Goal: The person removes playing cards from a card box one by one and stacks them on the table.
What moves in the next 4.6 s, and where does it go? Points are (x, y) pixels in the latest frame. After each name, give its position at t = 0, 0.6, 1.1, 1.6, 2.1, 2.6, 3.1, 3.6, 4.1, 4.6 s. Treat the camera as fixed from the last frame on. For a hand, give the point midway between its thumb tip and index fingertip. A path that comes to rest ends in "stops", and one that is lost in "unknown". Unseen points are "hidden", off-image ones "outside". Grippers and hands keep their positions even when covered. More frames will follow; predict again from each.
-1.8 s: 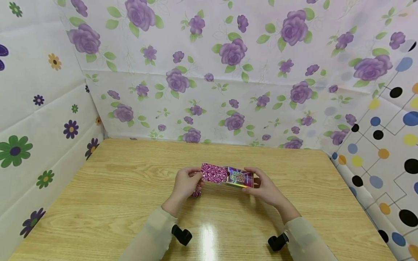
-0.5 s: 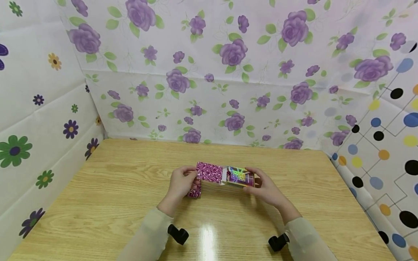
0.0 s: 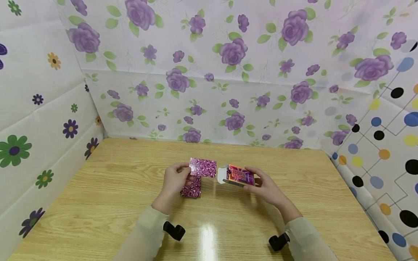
pink patterned playing card: (203, 167) (199, 168) (197, 169) (197, 169) (195, 172) (193, 176) (190, 179) (190, 181) stops
left hand: (189, 166) (186, 165) (184, 165) (183, 166) (182, 166) (181, 165) (180, 166) (183, 168) (183, 170) (182, 172)

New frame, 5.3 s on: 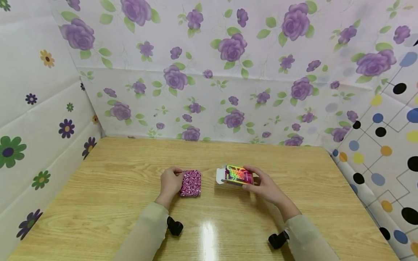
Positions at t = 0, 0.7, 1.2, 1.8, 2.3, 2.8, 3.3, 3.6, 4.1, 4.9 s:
left hand: (181, 171) (181, 168) (184, 166) (189, 165) (193, 166) (195, 165) (197, 166) (198, 166) (200, 166) (205, 167)

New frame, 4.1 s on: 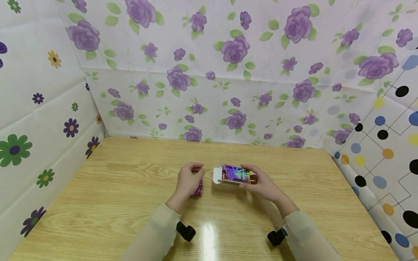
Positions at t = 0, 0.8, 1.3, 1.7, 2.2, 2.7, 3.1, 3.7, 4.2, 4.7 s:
left hand: (202, 166) (207, 167) (210, 168) (212, 169) (214, 171) (217, 172) (219, 174) (217, 174) stops

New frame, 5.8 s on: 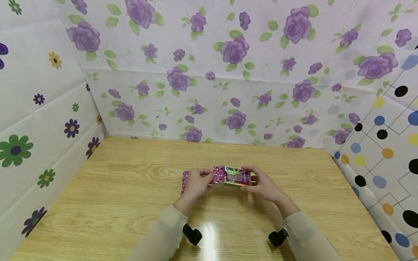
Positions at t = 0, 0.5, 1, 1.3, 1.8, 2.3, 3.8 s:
pink patterned playing card: (219, 175) (218, 174) (217, 174) (216, 174) (215, 173) (214, 173) (202, 175)
left hand: (212, 173) (209, 171) (207, 171) (205, 171) (202, 170) (200, 170) (190, 166)

